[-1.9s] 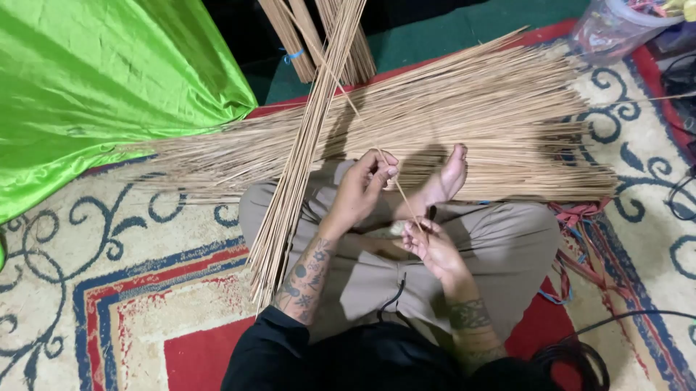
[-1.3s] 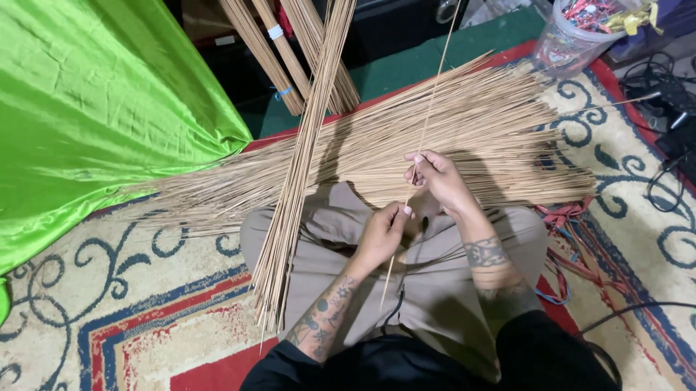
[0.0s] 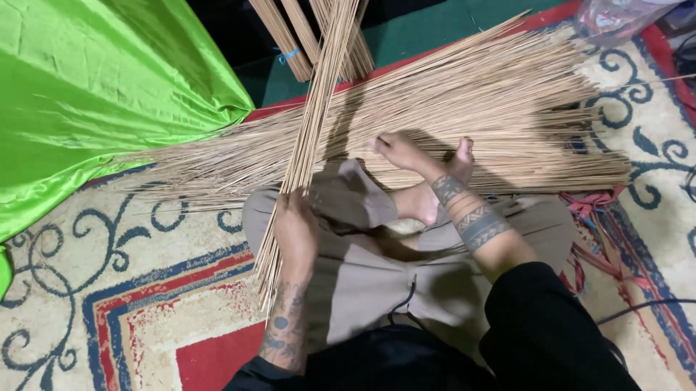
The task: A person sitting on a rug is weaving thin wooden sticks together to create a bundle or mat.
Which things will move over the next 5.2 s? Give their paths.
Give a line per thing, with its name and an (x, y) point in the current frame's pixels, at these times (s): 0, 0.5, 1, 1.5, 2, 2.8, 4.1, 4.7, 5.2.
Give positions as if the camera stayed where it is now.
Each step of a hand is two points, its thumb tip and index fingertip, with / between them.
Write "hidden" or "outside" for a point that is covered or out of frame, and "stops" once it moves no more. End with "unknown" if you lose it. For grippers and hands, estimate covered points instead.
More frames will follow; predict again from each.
thin wooden stick: hidden hidden hidden hidden hidden (431, 180) (401, 197) (398, 195) (391, 198)
left hand: (304, 201)/(302, 191) (278, 211)/(276, 208) (376, 163)/(366, 143) (359, 150)/(359, 149) (357, 160)/(359, 159) (370, 177)/(367, 176) (372, 195)/(379, 193) (367, 195)/(375, 190) (372, 197)/(380, 196)
right hand: (374, 143)/(376, 151) (399, 166)/(398, 163) (398, 173)/(397, 162) (400, 180)/(396, 171) (398, 186)/(392, 179) (483, 182)/(464, 180) (450, 191)/(438, 192) (456, 191)/(439, 188) (443, 193)/(430, 189)

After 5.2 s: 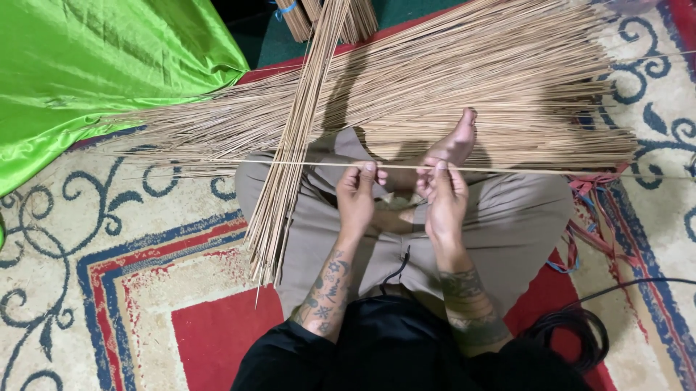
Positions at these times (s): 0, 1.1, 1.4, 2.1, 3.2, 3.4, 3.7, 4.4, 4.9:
thin wooden stick: (389, 166) (344, 158) (314, 162) (303, 161) (272, 171) (256, 170) (234, 171) (230, 173) (225, 180)
left hand: (370, 164)/(378, 164) (320, 155)/(331, 158) (356, 158)/(362, 160) (331, 157)/(341, 158) (379, 167)/(384, 167) (373, 166)/(380, 165) (378, 169)/(386, 167) (379, 171)/(386, 168) (383, 175)/(390, 171)
right hand: (443, 161)/(430, 157) (476, 156)/(473, 154) (423, 164)/(421, 158) (443, 163)/(440, 152) (424, 165)/(415, 161) (425, 170)/(417, 160) (410, 175)/(420, 166) (437, 163)/(425, 160) (426, 166)/(429, 166)

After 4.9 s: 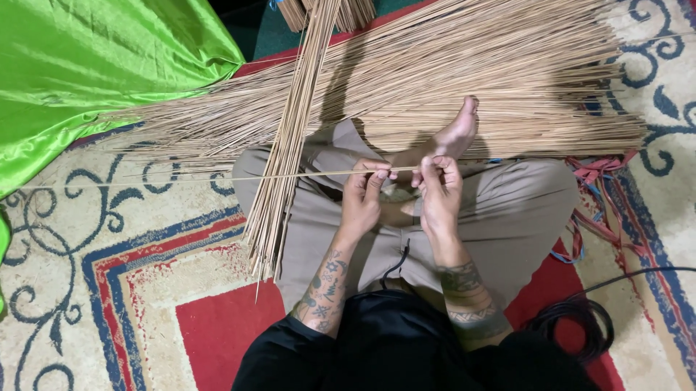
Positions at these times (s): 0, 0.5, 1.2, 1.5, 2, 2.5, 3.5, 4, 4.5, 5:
thin wooden stick: (223, 179) (220, 171) (218, 167) (218, 171) (218, 168) (216, 168) (224, 159) (375, 36) (556, 90) (495, 120)
left hand: (382, 171)/(390, 167) (377, 166)/(384, 164) (377, 168)/(386, 168) (377, 170)/(386, 169) (373, 165)/(377, 163) (378, 170)/(382, 168) (381, 171)/(385, 169) (383, 156)/(389, 164) (399, 227)/(407, 230) (358, 197)/(359, 194)
right hand: (426, 160)/(430, 160) (415, 166)/(423, 162) (414, 167)/(422, 167) (443, 157)/(422, 167) (404, 174)/(409, 167) (411, 172)/(409, 171) (419, 164)/(406, 172) (402, 174)/(396, 175) (626, 37)/(604, 36) (616, 63)/(600, 54)

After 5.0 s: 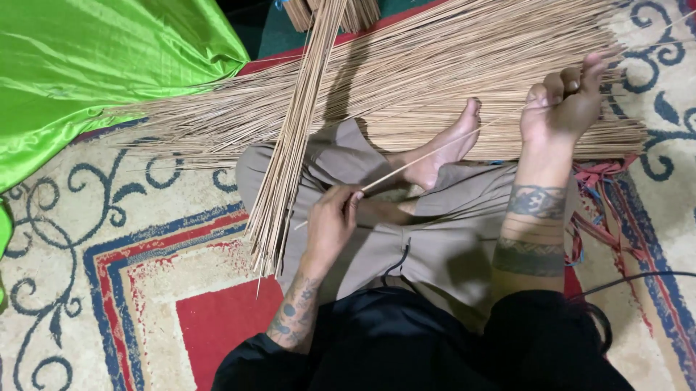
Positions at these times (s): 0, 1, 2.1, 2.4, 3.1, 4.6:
thin wooden stick: (495, 121) (414, 158) (368, 109) (314, 60) hidden hidden
left hand: (358, 194)/(359, 191) (360, 156)/(362, 159) (351, 150)/(352, 142) (305, 120)/(305, 115) (363, 124)/(358, 109) (352, 136)/(348, 134)
right hand: (613, 68)/(597, 60) (402, 158)/(396, 150) (432, 163)/(422, 150) (403, 170)/(398, 162) (402, 152)/(399, 146) (540, 179)/(521, 179)

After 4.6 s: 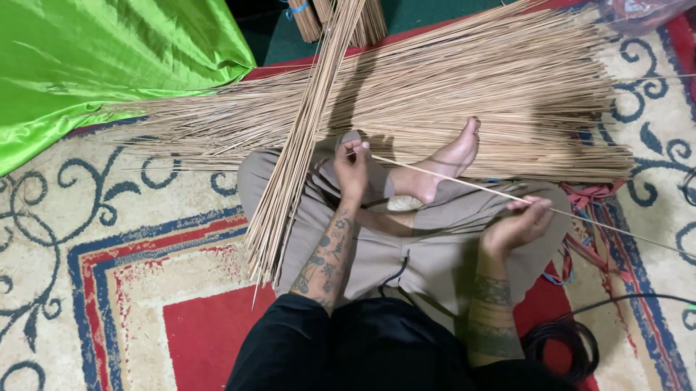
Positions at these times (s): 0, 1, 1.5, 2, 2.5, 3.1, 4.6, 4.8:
thin wooden stick: (522, 200) (488, 182) (513, 193) (524, 184) (526, 186) (520, 186) (508, 202) (511, 195)
left hand: (364, 144)/(360, 142) (338, 148)/(336, 135) (381, 159)/(378, 151) (390, 163)/(390, 157) (395, 167)/(394, 151) (398, 175)/(402, 168) (371, 161)/(375, 181) (358, 159)/(388, 171)
right hand: (552, 199)/(532, 198) (532, 184)/(517, 181) (448, 171)/(442, 169) (418, 163)/(412, 163) (418, 167)/(415, 162) (412, 171)/(410, 168) (390, 180)/(389, 175) (398, 173)/(395, 169)

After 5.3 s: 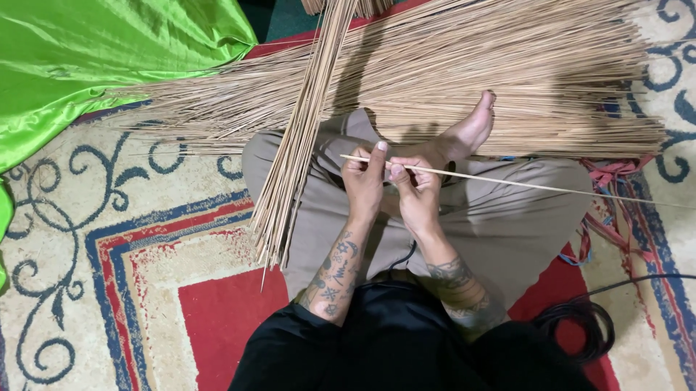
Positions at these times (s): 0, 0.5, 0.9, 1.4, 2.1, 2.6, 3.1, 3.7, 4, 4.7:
thin wooden stick: (517, 184) (524, 176) (525, 174) (536, 191) (528, 200) (519, 221) (524, 196) (516, 182) (514, 197) (516, 212)
left hand: (381, 144)/(377, 167) (397, 160)/(393, 155) (392, 156)/(393, 157) (351, 109)/(352, 106) (395, 150)/(400, 152) (375, 147)/(384, 162) (327, 132)/(335, 134) (394, 156)/(395, 156) (384, 150)/(389, 158) (398, 152)/(401, 158)
right hand: (392, 165)/(392, 159) (406, 159)/(402, 154) (420, 158)/(407, 152) (440, 157)/(429, 152) (430, 161)/(419, 157) (404, 168)/(395, 162) (421, 165)/(409, 161) (433, 162)/(425, 160) (418, 164)/(412, 163) (401, 167)/(406, 159)

